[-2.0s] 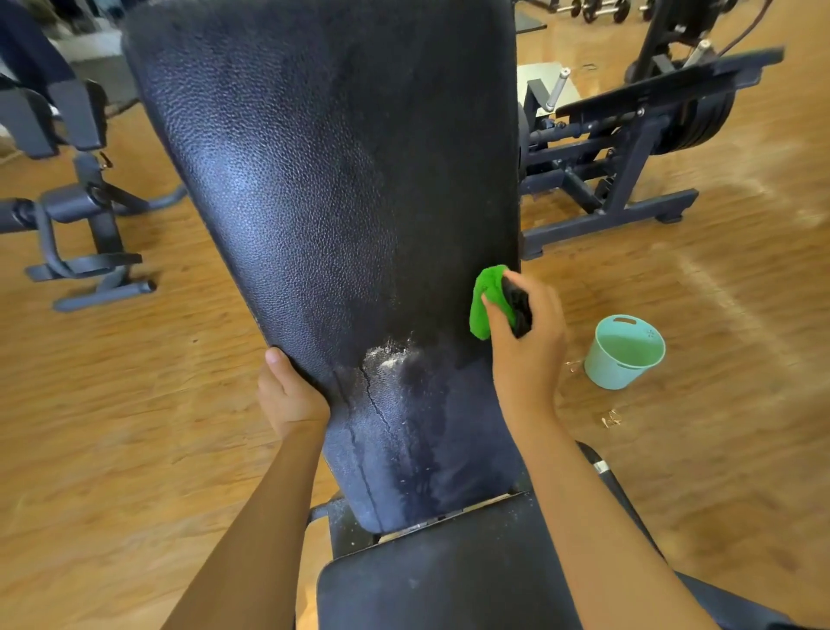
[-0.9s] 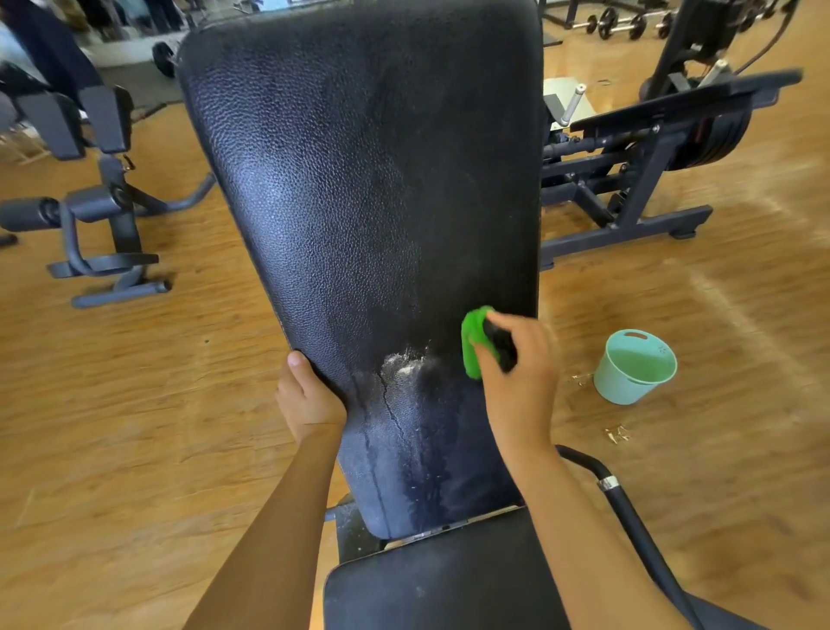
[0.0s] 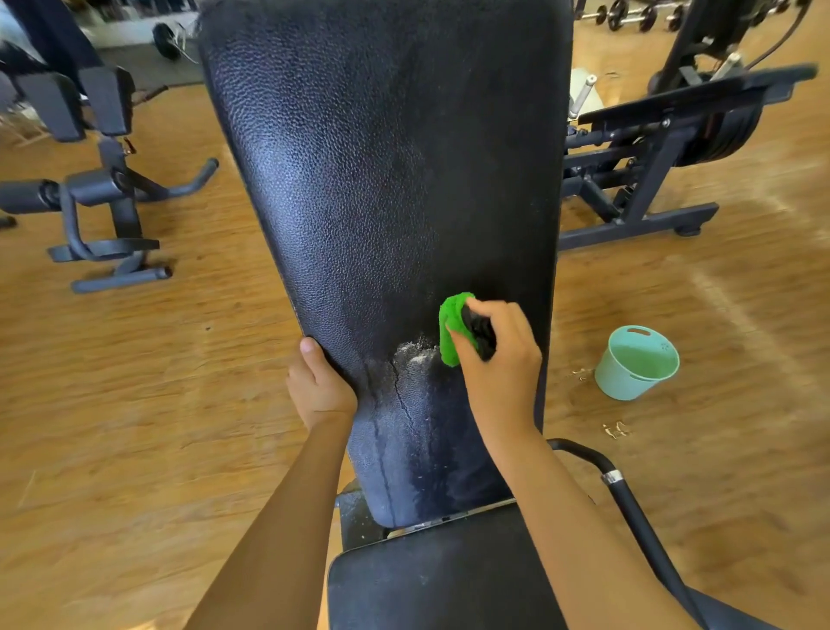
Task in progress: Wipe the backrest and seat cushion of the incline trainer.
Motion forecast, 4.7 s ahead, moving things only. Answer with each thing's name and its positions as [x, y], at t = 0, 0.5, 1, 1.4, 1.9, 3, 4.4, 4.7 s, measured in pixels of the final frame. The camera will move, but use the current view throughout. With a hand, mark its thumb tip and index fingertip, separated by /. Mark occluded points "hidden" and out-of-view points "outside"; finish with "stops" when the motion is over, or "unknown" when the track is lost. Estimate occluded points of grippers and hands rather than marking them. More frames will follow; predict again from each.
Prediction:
green cloth bunched with a black scrub brush: [460, 329] [448, 324] [441, 396] [428, 372] [420, 336] [403, 419] [441, 370] [423, 361]
left hand: [300, 342]/[326, 349] [318, 339]/[321, 329] [316, 336]/[334, 319] [314, 338]/[333, 323] [313, 339]/[328, 331] [313, 341]/[333, 345] [332, 272]/[311, 251] [330, 269]/[310, 254]
right hand: [454, 330]/[467, 311] [440, 323]/[454, 304] [437, 392]/[447, 373] [423, 372]/[436, 353] [412, 332]/[424, 311] [397, 407]/[410, 393] [431, 371]/[443, 371] [419, 369]/[424, 361]

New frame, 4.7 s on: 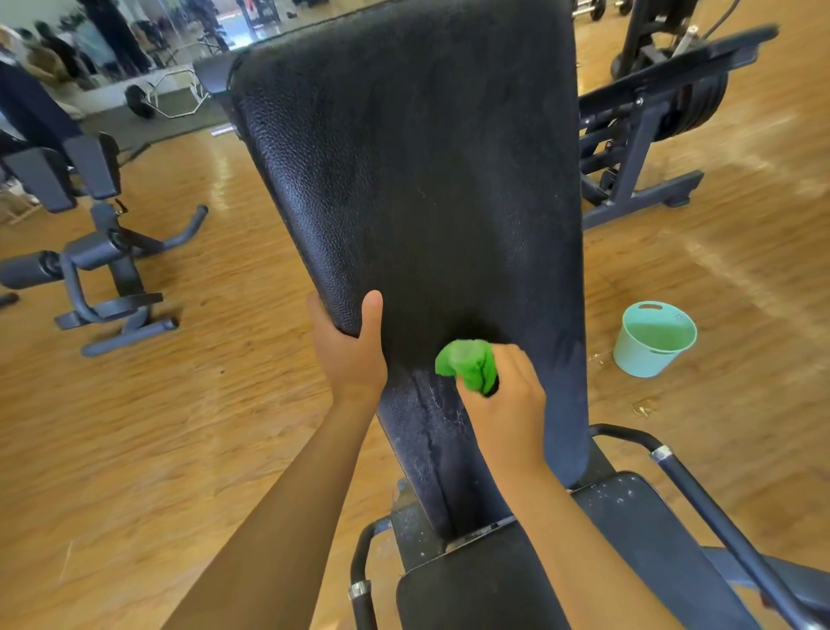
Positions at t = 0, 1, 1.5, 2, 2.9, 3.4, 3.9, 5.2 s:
green cloth bunched with a black scrub brush: [469, 365] [451, 350] [474, 361] [483, 383] [440, 408] [407, 355] [396, 390] [422, 396]
left hand: [371, 290]/[348, 278] [373, 290]/[351, 282] [369, 292]/[349, 283] [368, 289]/[348, 278] [378, 301]/[367, 287] [379, 305]/[377, 291] [380, 306]/[378, 285] [407, 327]/[371, 299]
right hand: [466, 374]/[471, 365] [445, 355]/[456, 359] [462, 362]/[478, 369] [473, 390]/[490, 396] [437, 413]/[453, 421] [397, 356]/[411, 363] [386, 392]/[402, 403] [409, 394]/[428, 406]

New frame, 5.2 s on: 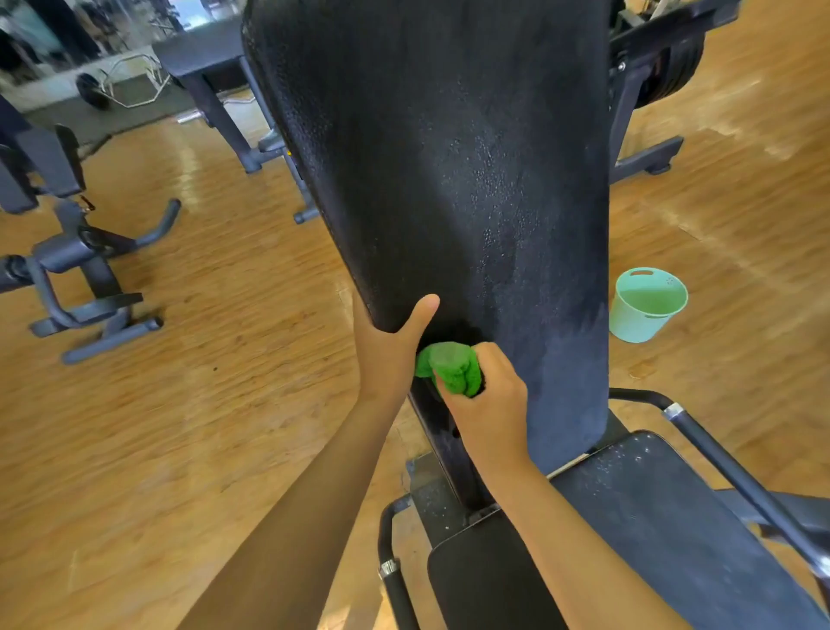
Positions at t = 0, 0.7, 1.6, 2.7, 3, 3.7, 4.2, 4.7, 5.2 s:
green cloth bunched with a black scrub brush: [453, 368] [481, 366] [494, 329] [532, 317] [539, 399] [560, 372] [588, 304] [596, 362] [613, 341]
left hand: [435, 297]/[391, 272] [422, 302]/[387, 288] [418, 304]/[387, 296] [417, 303]/[384, 293] [416, 304]/[382, 295] [415, 306]/[389, 295] [415, 308]/[388, 299] [413, 308]/[393, 307] [410, 311]/[383, 306]
right hand: [439, 367]/[461, 377] [467, 367]/[484, 371] [481, 330]/[499, 334] [522, 328]/[531, 316] [534, 406]/[537, 397] [550, 380]/[565, 377] [576, 309]/[590, 308] [583, 368]/[597, 369] [597, 347]/[611, 345]

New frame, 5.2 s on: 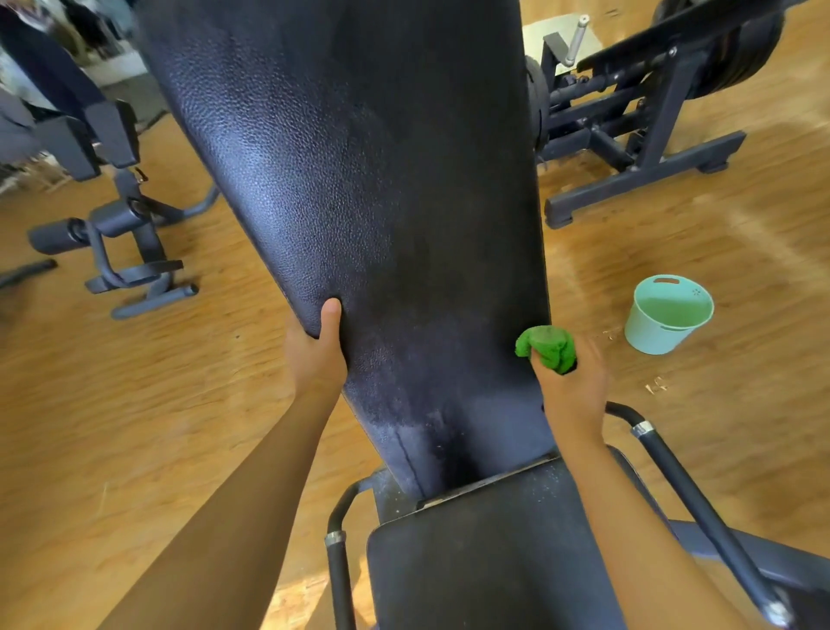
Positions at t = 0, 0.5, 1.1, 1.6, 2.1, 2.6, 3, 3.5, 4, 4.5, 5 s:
green cloth bunched with a black scrub brush: [549, 348] [566, 276] [561, 360] [548, 382] [452, 343] [388, 364] [393, 450] [361, 406] [391, 452] [400, 455] [415, 428]
left hand: [331, 299]/[325, 293] [330, 301]/[324, 291] [325, 308]/[312, 294] [329, 302]/[316, 291] [328, 304]/[324, 294] [330, 301]/[336, 297] [357, 331]/[346, 312] [366, 350]/[361, 348] [357, 352]/[359, 329] [356, 353]/[362, 327] [353, 348]/[349, 340]
right hand: [534, 352]/[544, 353] [550, 280]/[563, 282] [545, 366]/[555, 362] [530, 381]/[544, 377] [443, 346]/[459, 355] [381, 364]/[391, 371] [388, 452]/[396, 456] [346, 401]/[357, 408] [382, 452]/[387, 464] [392, 454]/[400, 466] [406, 429]/[419, 439]

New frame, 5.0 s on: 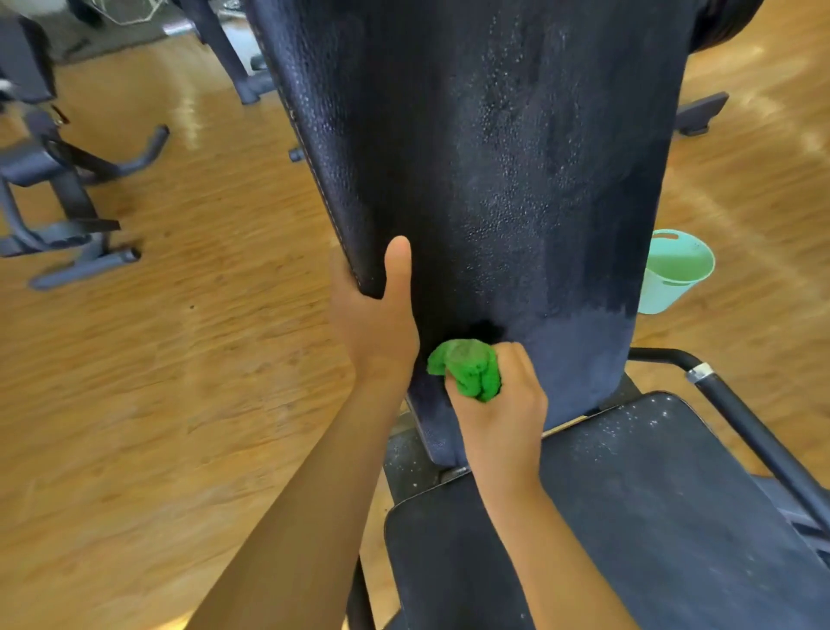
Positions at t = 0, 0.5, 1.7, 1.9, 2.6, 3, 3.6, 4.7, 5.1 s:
green cloth bunched with a black scrub brush: [468, 368] [494, 299] [565, 293] [555, 326] [589, 327] [624, 299] [648, 309] [641, 368] [652, 359]
left hand: [395, 238]/[382, 234] [390, 244]/[378, 238] [384, 249]/[366, 236] [382, 250]/[366, 237] [376, 255]/[361, 241] [376, 255]/[359, 240] [374, 256]/[359, 243] [373, 261]/[366, 242] [367, 264]/[373, 256]
right hand: [456, 369]/[475, 382] [482, 300]/[512, 313] [549, 297]/[578, 306] [548, 328]/[569, 340] [581, 329]/[600, 341] [604, 302]/[629, 306] [625, 310]/[650, 314] [625, 374]/[635, 372] [635, 360]/[667, 347]

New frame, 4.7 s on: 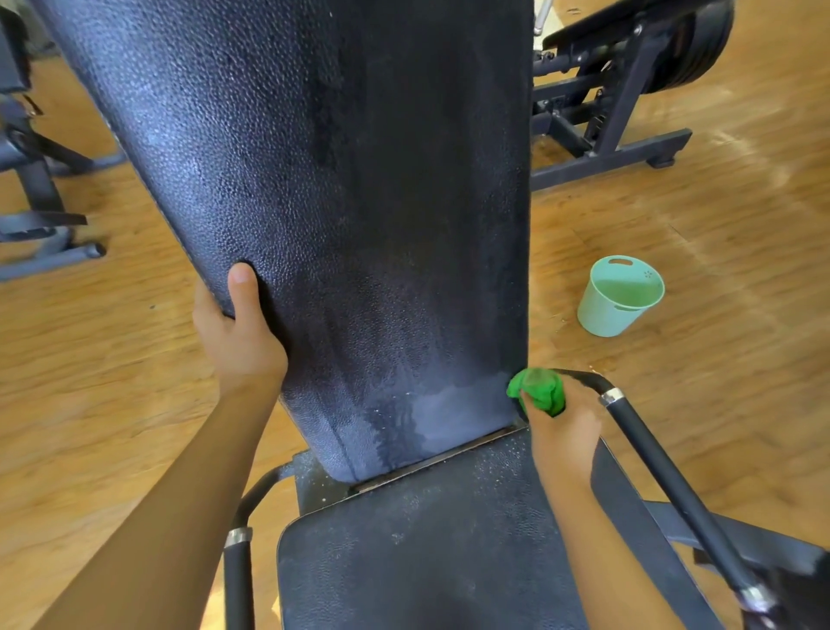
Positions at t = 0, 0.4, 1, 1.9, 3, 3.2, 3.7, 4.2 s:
green cloth bunched with a black scrub brush: [539, 390] [538, 381] [508, 316] [413, 479] [342, 463] [347, 464] [321, 455] [349, 419]
left hand: [230, 271]/[237, 251] [233, 274]/[241, 266] [230, 270]/[242, 260] [286, 311]/[295, 304] [314, 365]/[311, 351] [316, 364]/[312, 346] [318, 363]/[313, 343] [313, 363]/[307, 347]
right hand: [525, 395]/[534, 393] [523, 382]/[551, 371] [490, 315]/[510, 306] [400, 485]/[421, 472] [334, 460]/[344, 470] [339, 461]/[350, 472] [311, 456]/[326, 467] [337, 413]/[351, 416]

